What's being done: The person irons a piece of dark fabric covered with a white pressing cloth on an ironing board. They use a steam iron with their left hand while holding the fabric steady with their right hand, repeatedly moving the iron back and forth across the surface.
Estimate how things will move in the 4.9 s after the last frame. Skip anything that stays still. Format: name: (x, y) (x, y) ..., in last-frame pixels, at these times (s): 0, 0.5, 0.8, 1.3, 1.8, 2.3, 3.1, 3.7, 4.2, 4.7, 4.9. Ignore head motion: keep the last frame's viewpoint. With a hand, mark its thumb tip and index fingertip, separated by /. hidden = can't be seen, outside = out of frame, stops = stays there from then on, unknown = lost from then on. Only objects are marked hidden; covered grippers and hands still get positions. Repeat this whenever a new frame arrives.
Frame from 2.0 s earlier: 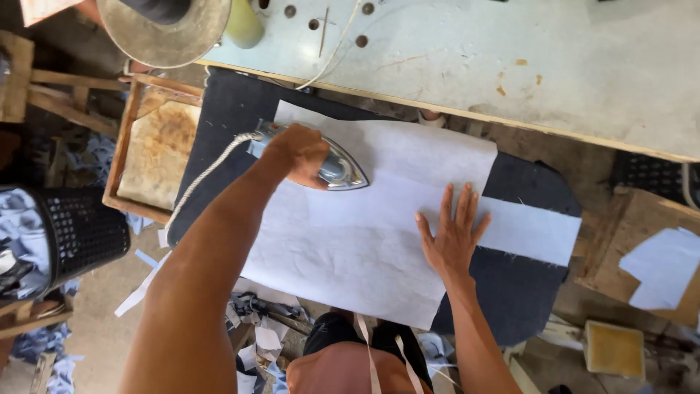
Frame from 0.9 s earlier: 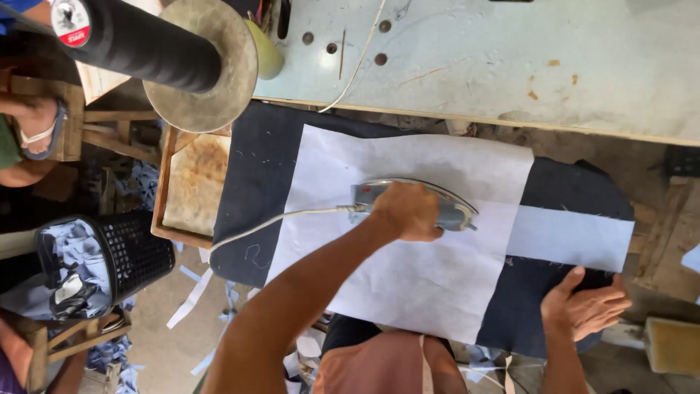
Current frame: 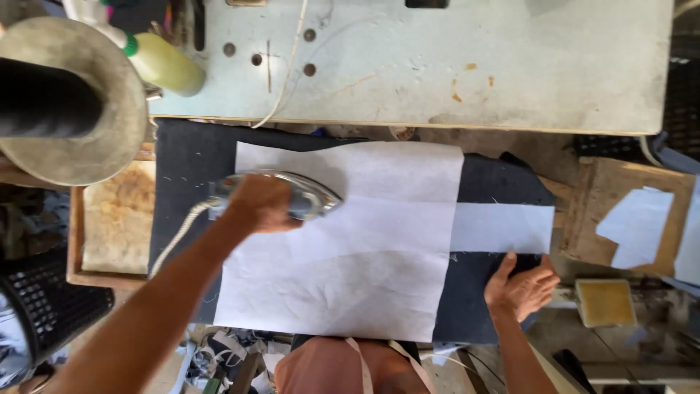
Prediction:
blue-gray steam iron: (276, 197) (381, 219) (331, 213) (250, 184) (320, 202) (424, 212) (246, 196) (271, 200) (387, 225) (399, 235) (345, 227)
left hand: (302, 223)/(280, 208) (413, 242)/(391, 238) (360, 245)/(337, 230) (268, 216)/(246, 203) (353, 238)/(323, 219) (458, 234)/(437, 225) (261, 222)/(242, 209) (286, 230)/(276, 216) (416, 244)/(395, 239) (424, 260)/(413, 252) (371, 254)/(347, 247)

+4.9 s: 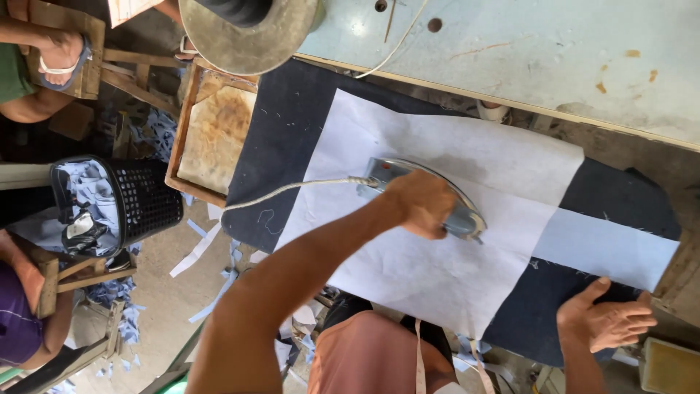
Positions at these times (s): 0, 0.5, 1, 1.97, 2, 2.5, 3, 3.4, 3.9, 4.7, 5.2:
blue-gray steam iron: (425, 198) (350, 155) (334, 148) (318, 123) (318, 122) (355, 172) (412, 213) (455, 216) (376, 204) (502, 228) (454, 210)
left hand: (445, 233)/(422, 218) (356, 189)/(341, 173) (339, 181)/(325, 164) (320, 154)/(302, 135) (321, 154)/(302, 133) (351, 214)/(334, 191) (428, 245)/(405, 234) (475, 244)/(456, 240) (390, 231)/(368, 223) (524, 270)/(502, 249) (472, 242)/(454, 228)

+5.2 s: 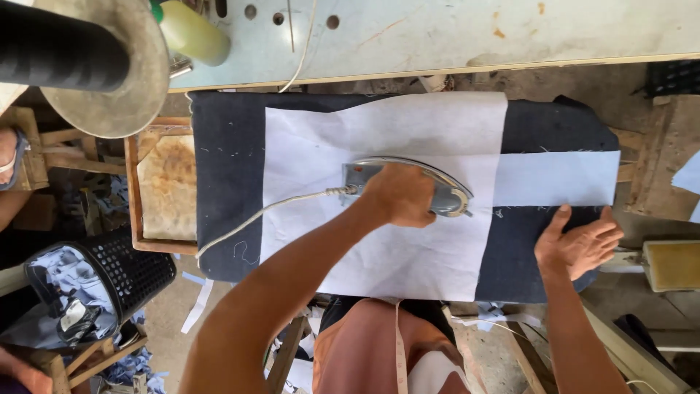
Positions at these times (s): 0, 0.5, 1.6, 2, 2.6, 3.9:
blue-gray steam iron: (407, 187) (323, 163) (302, 183) (278, 155) (307, 194) (316, 196)
left hand: (431, 213)/(413, 205) (340, 189)/(318, 180) (312, 215)/(297, 202) (287, 185)/(271, 170) (307, 229)/(294, 220) (313, 243)/(294, 224)

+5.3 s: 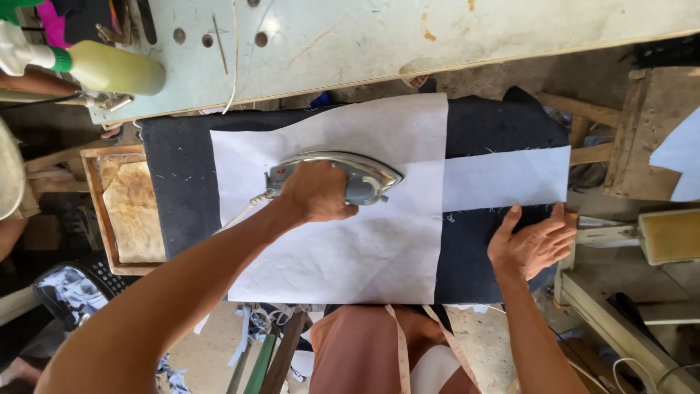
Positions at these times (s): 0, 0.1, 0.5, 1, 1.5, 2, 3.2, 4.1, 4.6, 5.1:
blue-gray steam iron: (334, 181) (352, 177) (392, 169) (301, 210) (355, 212) (416, 206) (322, 212) (411, 197) (324, 212) (360, 208)
left hand: (351, 206)/(332, 199) (371, 203)/(350, 197) (420, 192)/(396, 186) (316, 233)/(298, 228) (381, 242)/(357, 231) (442, 234)/(420, 224) (341, 241)/(317, 229) (436, 222)/(415, 218) (340, 236)/(321, 229) (377, 233)/(351, 229)
right hand: (520, 206)/(555, 205) (521, 204)/(558, 204) (519, 210)/(560, 206) (515, 208)/(553, 206) (518, 207)/(558, 204) (519, 207)/(559, 208) (515, 220)/(555, 212) (521, 223)/(556, 213) stops

